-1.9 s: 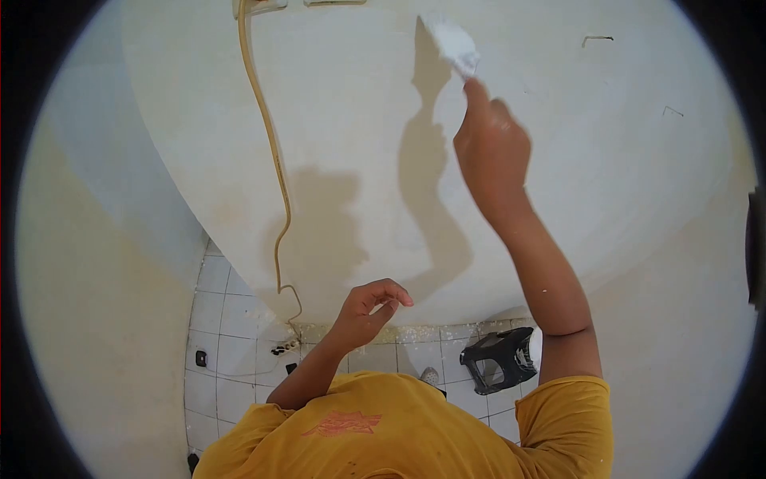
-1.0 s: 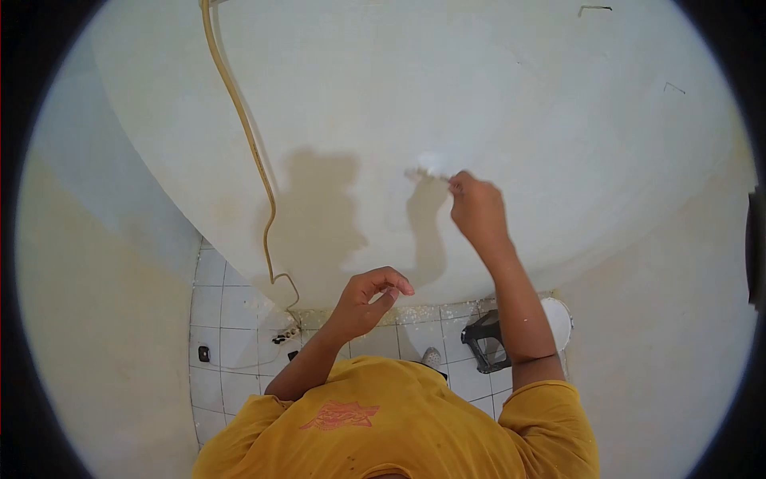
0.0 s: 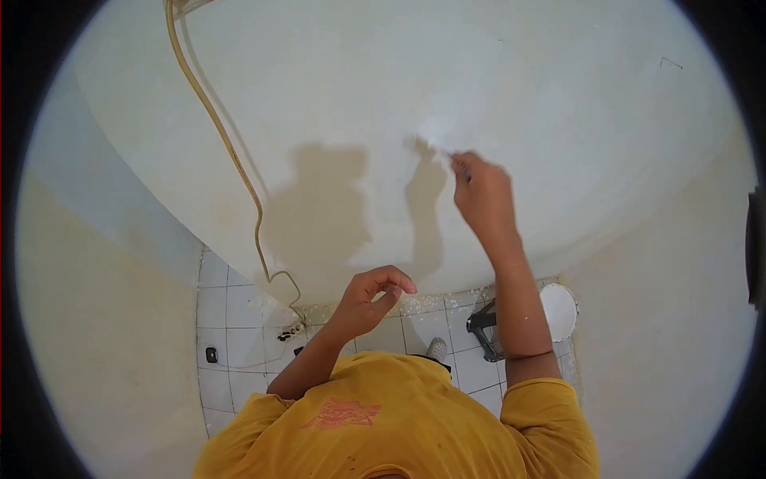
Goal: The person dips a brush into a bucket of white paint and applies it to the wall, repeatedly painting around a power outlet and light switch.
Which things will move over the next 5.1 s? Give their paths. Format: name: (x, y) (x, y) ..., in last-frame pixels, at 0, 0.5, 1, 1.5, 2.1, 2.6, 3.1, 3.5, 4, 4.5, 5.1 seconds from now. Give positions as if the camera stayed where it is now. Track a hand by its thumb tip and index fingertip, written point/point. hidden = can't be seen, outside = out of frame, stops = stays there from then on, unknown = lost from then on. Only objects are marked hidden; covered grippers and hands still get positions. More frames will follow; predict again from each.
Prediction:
paintbrush with a blue-and-white handle: (444, 156) (413, 203) (451, 138) (407, 222) (403, 181) (422, 203) (425, 195) (442, 147) (487, 304) (530, 349) (567, 332)
left hand: (397, 293)/(409, 292) (397, 292)/(407, 291) (401, 298)/(414, 297) (400, 303)/(411, 302) (403, 307)/(416, 305) (406, 303)/(417, 302) (410, 304)/(420, 304) (412, 303)/(422, 301) (473, 309)/(490, 285) (639, 272)/(660, 238) (612, 273)/(617, 264)
right hand: (458, 165)/(459, 166) (420, 240)/(418, 220) (461, 162)/(461, 155) (413, 254)/(410, 235) (416, 196)/(413, 187) (424, 231)/(422, 217) (438, 204)/(435, 203) (449, 192)/(445, 172) (487, 321)/(488, 318) (526, 360)/(528, 360) (565, 338)/(564, 342)

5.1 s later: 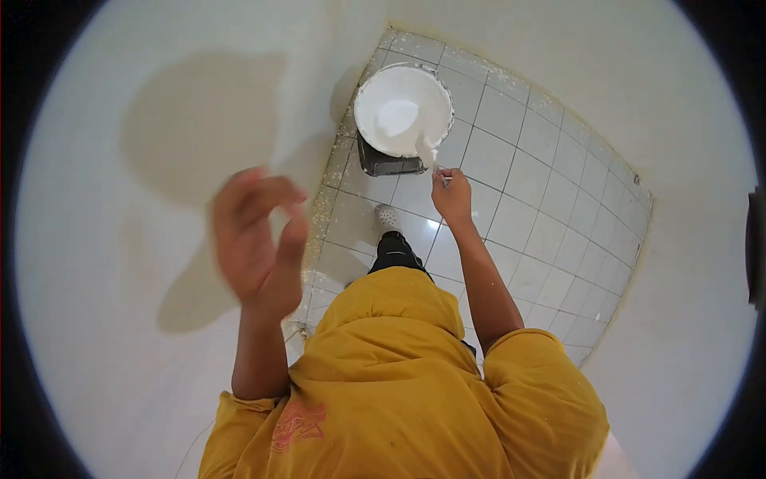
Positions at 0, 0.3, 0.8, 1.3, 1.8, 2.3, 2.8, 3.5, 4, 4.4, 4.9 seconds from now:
paintbrush with a blue-and-white handle: (431, 159) (423, 124) (400, 117) (410, 122) (418, 147) (404, 139) (287, 149) (161, 249) (152, 384) outside hidden
left hand: (294, 220)/(276, 184) (341, 162)/(340, 140) (348, 187)/(348, 163) (335, 211)/(336, 187) (366, 217)/(368, 190) (382, 232)/(385, 201) (321, 261)/(318, 233) (238, 385)/(224, 361) (248, 434)/(235, 418) outside unknown
right hand: (436, 174)/(442, 174) (427, 130)/(434, 131) (399, 118)/(407, 119) (415, 130)/(416, 138) (425, 161)/(426, 166) (414, 154)/(412, 161) (306, 163)/(304, 161) (189, 260)/(188, 254) (177, 392)/(170, 381) outside unknown

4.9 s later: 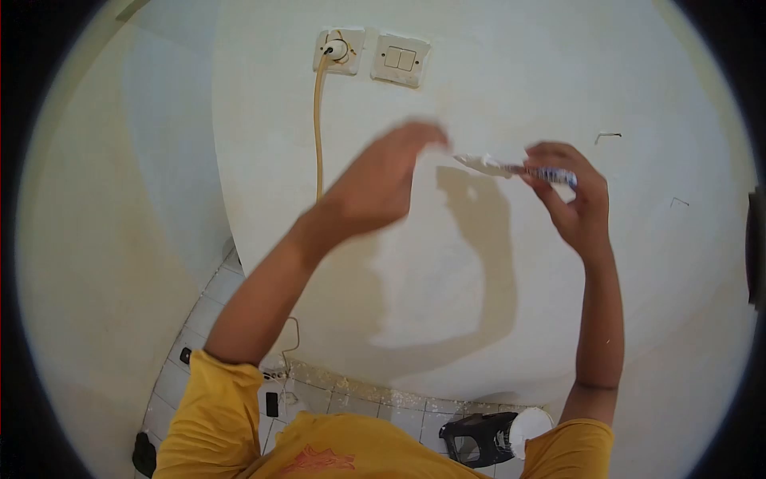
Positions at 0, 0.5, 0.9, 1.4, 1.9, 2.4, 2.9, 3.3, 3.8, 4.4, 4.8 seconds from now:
paintbrush with a blue-and-white handle: (505, 169) (466, 79) (470, 29) (460, 147) (494, 37) (459, 163) (513, 40) (479, 145) (523, 19) (459, 137) (487, 65)
left hand: (402, 159)/(444, 140) (419, 35)/(428, 6) (415, 32)/(422, 9) (423, 38)/(427, 12) (428, 39)/(434, 14) (430, 44)/(429, 13) (428, 44)/(429, 16) (427, 42)/(426, 15) (418, 39)/(424, 15) stops
right hand: (534, 167)/(535, 159) (470, 75)/(471, 62) (484, 52)/(464, 28) (475, 166)/(467, 151) (508, 56)/(488, 41) (479, 194)/(465, 185) (533, 72)/(508, 55) (488, 186)/(476, 172) (539, 28)/(527, 15) (480, 171)/(463, 162) (511, 43)/(509, 48)

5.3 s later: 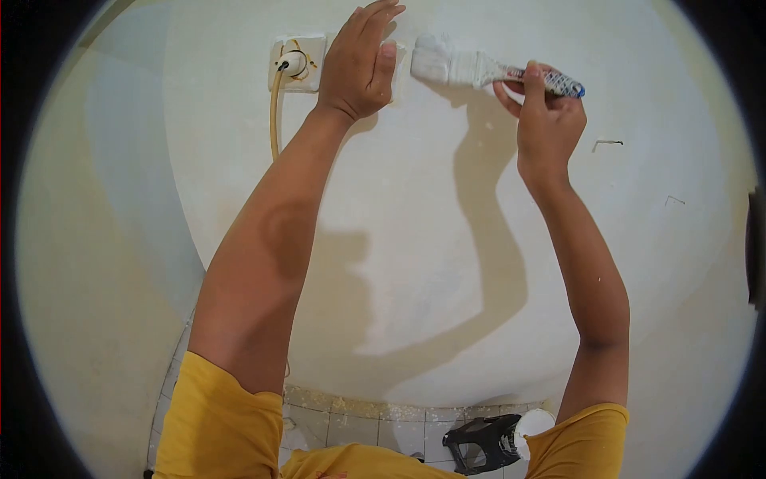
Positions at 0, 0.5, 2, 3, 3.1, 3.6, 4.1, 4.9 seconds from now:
paintbrush with a blue-and-white handle: (486, 71) (470, 74) (430, 159) (431, 99) (422, 128) (475, 51) (439, 178) (527, 81)
left hand: (397, 35)/(401, 3) (398, 35)/(402, 4) (397, 38)/(399, 4) (393, 33)/outside (393, 35)/(392, 0) (393, 35)/(392, 1) (396, 38)/(395, 4) (413, 50)/(419, 15)
right hand: (530, 64)/(522, 70) (493, 51)/(493, 48) (450, 201)/(435, 191) (440, 155)/(439, 154) (441, 187)/(435, 184) (504, 36)/(507, 20) (447, 231)/(436, 224) (552, 118)/(533, 99)

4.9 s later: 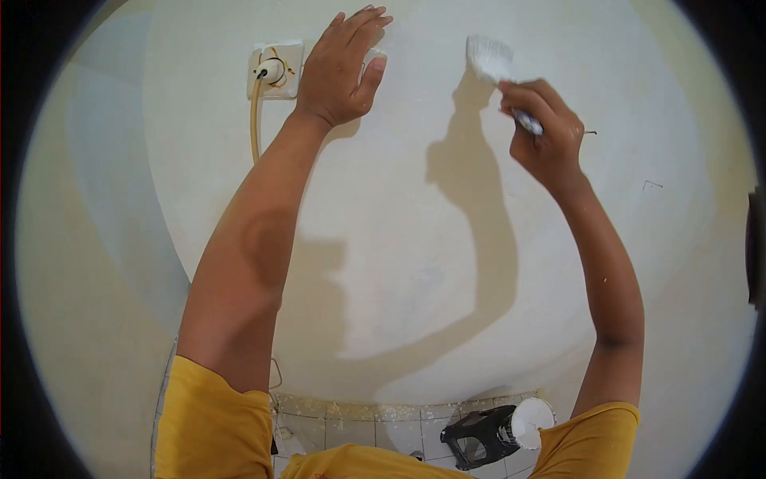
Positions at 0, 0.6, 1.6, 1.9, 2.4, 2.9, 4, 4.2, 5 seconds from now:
paintbrush with a blue-and-white handle: (502, 79) (518, 127) (524, 128) (472, 263) (569, 115) (476, 282) (396, 293) (388, 288) (363, 309)
left hand: (390, 54)/(396, 19) (445, 72)/(451, 31) (456, 214)/(482, 116) (436, 348)/(461, 264) (447, 378)/(469, 325) (396, 400)/(410, 364) (381, 410)/(395, 377) (381, 409)/(394, 378) (358, 427)/(365, 402)
right hand: (527, 113)/(507, 96) (548, 131)/(532, 118) (553, 153)/(542, 140) (498, 274)/(482, 273) (586, 139)/(580, 122) (496, 295)/(484, 289) (403, 323)/(389, 317) (406, 303)/(391, 300) (372, 337)/(359, 332)

